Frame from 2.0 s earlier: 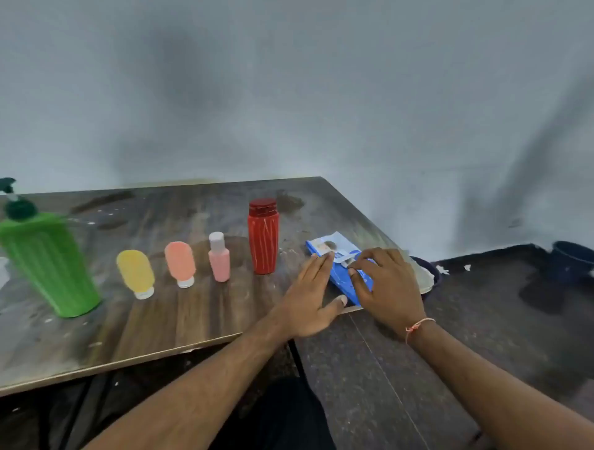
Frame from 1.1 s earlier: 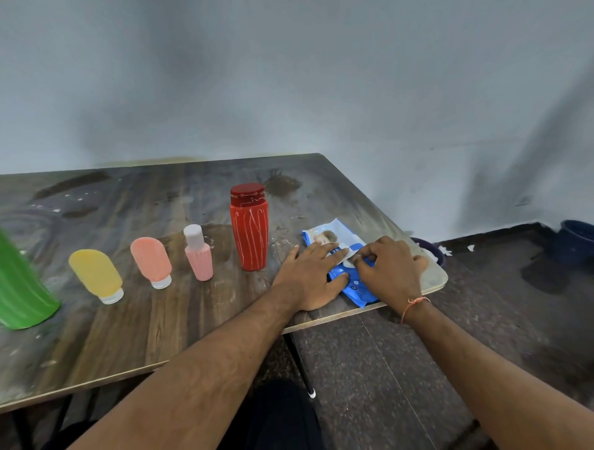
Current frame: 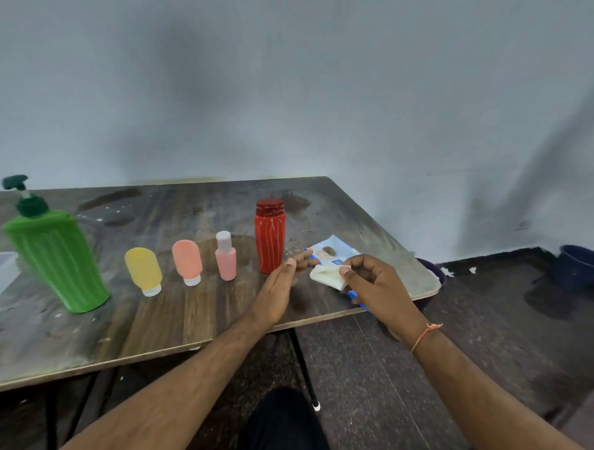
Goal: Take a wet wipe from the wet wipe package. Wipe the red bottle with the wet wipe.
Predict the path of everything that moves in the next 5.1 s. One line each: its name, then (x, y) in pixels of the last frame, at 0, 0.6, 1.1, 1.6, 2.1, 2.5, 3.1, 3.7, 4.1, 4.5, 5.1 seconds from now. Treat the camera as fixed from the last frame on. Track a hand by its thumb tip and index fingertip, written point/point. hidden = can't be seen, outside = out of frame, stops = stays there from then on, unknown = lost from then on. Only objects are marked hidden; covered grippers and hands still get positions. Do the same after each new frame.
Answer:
white wet wipe: (328, 276) (235, 286) (235, 284) (240, 281) (242, 293) (290, 276) (294, 273) (291, 281) (265, 291) (208, 291) (161, 326)
red bottle: (270, 236) (270, 236) (270, 236) (270, 236) (270, 236) (270, 236) (270, 236) (264, 249) (217, 272) (148, 280) (141, 277)
left hand: (295, 260)/(313, 253) (227, 288)/(229, 282) (219, 274)/(228, 282) (214, 272)/(228, 284) (235, 277)/(241, 283) (236, 269)/(243, 262) (252, 242)/(262, 236) (253, 244)/(273, 246) (193, 266)/(227, 265) (115, 272)/(173, 270) (108, 274)/(172, 276)
right hand: (343, 269)/(341, 271) (244, 279)/(237, 272) (240, 292)/(239, 282) (249, 281)/(246, 281) (248, 281)/(244, 282) (291, 265)/(288, 263) (296, 259)/(297, 256) (290, 268)/(288, 274) (267, 280)/(257, 278) (204, 287)/(209, 278) (171, 330)/(158, 318)

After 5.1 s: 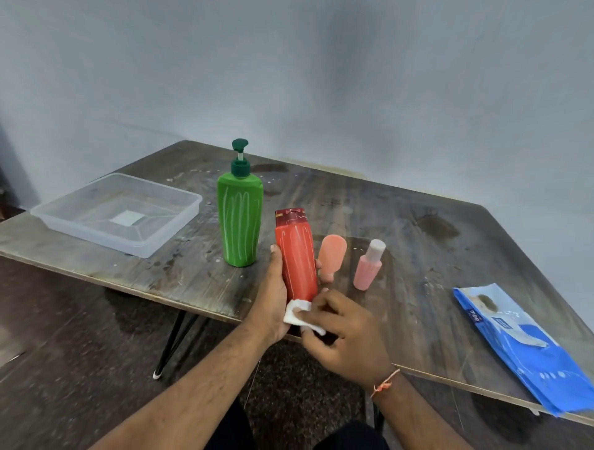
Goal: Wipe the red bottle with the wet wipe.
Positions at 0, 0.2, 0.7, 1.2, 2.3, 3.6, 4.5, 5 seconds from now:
white wet wipe: (301, 315) (313, 293) (313, 289) (316, 283) (310, 304) (315, 301) (309, 298) (319, 301)
red bottle: (296, 259) (299, 262) (314, 266) (316, 264) (306, 266) (312, 266) stops
left hand: (271, 245)/(318, 267) (276, 248)/(324, 268) (292, 252)/(327, 271) (299, 254)/(327, 269) (286, 248)/(326, 270) (293, 251)/(333, 268) (294, 251)/(330, 269) (291, 251)/(325, 267)
right hand: (308, 322)/(301, 305) (323, 301)/(319, 287) (320, 299)/(313, 285) (325, 294)/(314, 277) (324, 310)/(311, 300) (322, 308)/(314, 302) (318, 310)/(305, 301) (326, 303)/(318, 303)

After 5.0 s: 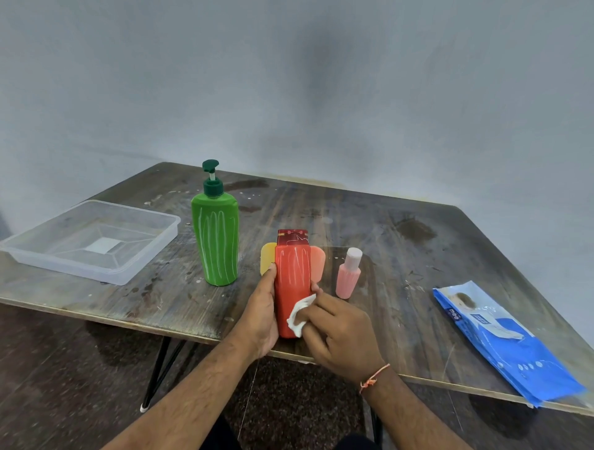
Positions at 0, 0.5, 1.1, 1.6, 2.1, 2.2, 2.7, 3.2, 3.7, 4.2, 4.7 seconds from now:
white wet wipe: (300, 314) (302, 301) (305, 314) (292, 312) (294, 315) (294, 307) (296, 305) (299, 287) (302, 274) (303, 271) (307, 286)
red bottle: (293, 283) (289, 283) (289, 283) (293, 282) (301, 281) (300, 280) (303, 280) (302, 290) (300, 294) (299, 293) (295, 288)
left hand: (270, 266)/(305, 279) (265, 267)/(305, 279) (267, 267)/(308, 282) (271, 270)/(304, 277) (269, 269)/(306, 267) (268, 264)/(301, 263) (270, 261)/(304, 264) (279, 263)/(317, 277) (278, 262)/(321, 290) (278, 266)/(323, 294) (268, 261)/(322, 274)
right hand: (307, 315)/(299, 316) (311, 309)/(302, 302) (309, 315)/(304, 316) (300, 321)/(288, 313) (296, 319)/(289, 316) (298, 314)/(288, 307) (304, 315)/(290, 303) (307, 298)/(294, 282) (309, 286)/(298, 269) (310, 284)/(299, 265) (318, 297)/(303, 280)

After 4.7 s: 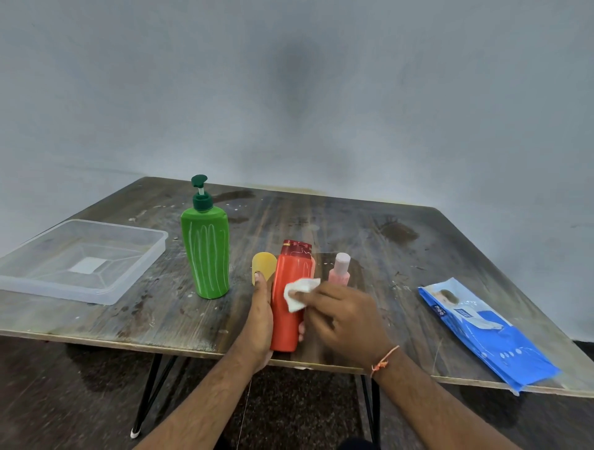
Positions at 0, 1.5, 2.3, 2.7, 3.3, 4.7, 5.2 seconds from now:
white wet wipe: (300, 293) (305, 274) (308, 283) (305, 276) (301, 321) (295, 324) (293, 291)
left hand: (261, 271)/(313, 281) (269, 271)/(314, 289) (272, 273)/(306, 291) (273, 274)/(307, 294) (271, 275)/(303, 292) (268, 275)/(302, 293) (269, 275)/(308, 288)
right hand: (311, 303)/(296, 288) (313, 279)/(303, 272) (319, 291)/(308, 284) (318, 289)/(304, 276) (307, 325)/(299, 326) (303, 332)/(294, 327) (304, 307)/(290, 294)

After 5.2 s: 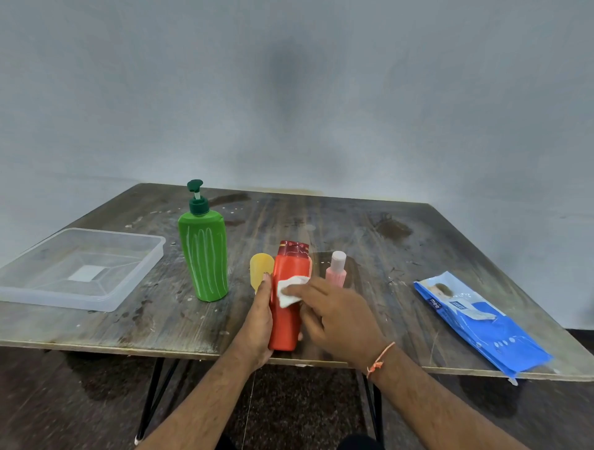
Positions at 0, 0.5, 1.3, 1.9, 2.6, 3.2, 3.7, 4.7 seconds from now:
white wet wipe: (291, 289) (293, 282) (298, 253) (304, 253) (317, 261) (312, 263) (294, 270) (303, 311)
left hand: (267, 275)/(306, 286) (277, 277)/(313, 297) (278, 278)/(311, 299) (274, 276)/(308, 294) (274, 275)/(309, 293) (275, 275)/(311, 291) (274, 279)/(310, 297) (286, 281)/(302, 278)
right hand: (303, 305)/(289, 293) (304, 286)/(292, 281) (308, 264)/(296, 254) (315, 266)/(304, 253) (326, 268)/(316, 257) (324, 272)/(313, 257) (306, 283)/(294, 266) (314, 322)/(302, 301)

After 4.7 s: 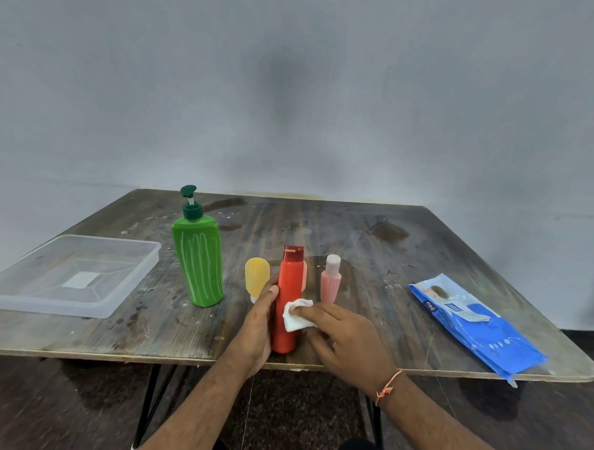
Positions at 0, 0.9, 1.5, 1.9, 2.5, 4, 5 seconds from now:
white wet wipe: (297, 315) (286, 340) (285, 353) (278, 352) (275, 330) (287, 296) (298, 286)
left hand: (281, 285)/(296, 281) (258, 281)/(296, 288) (263, 280)/(297, 287) (265, 281)/(297, 292) (258, 281)/(291, 282) (261, 284)/(296, 290) (263, 282)/(302, 304)
right hand: (308, 326)/(296, 305) (297, 356)/(285, 337) (298, 359)/(285, 343) (287, 361)/(276, 349) (289, 335)/(275, 325) (298, 306)/(287, 291) (311, 291)/(297, 281)

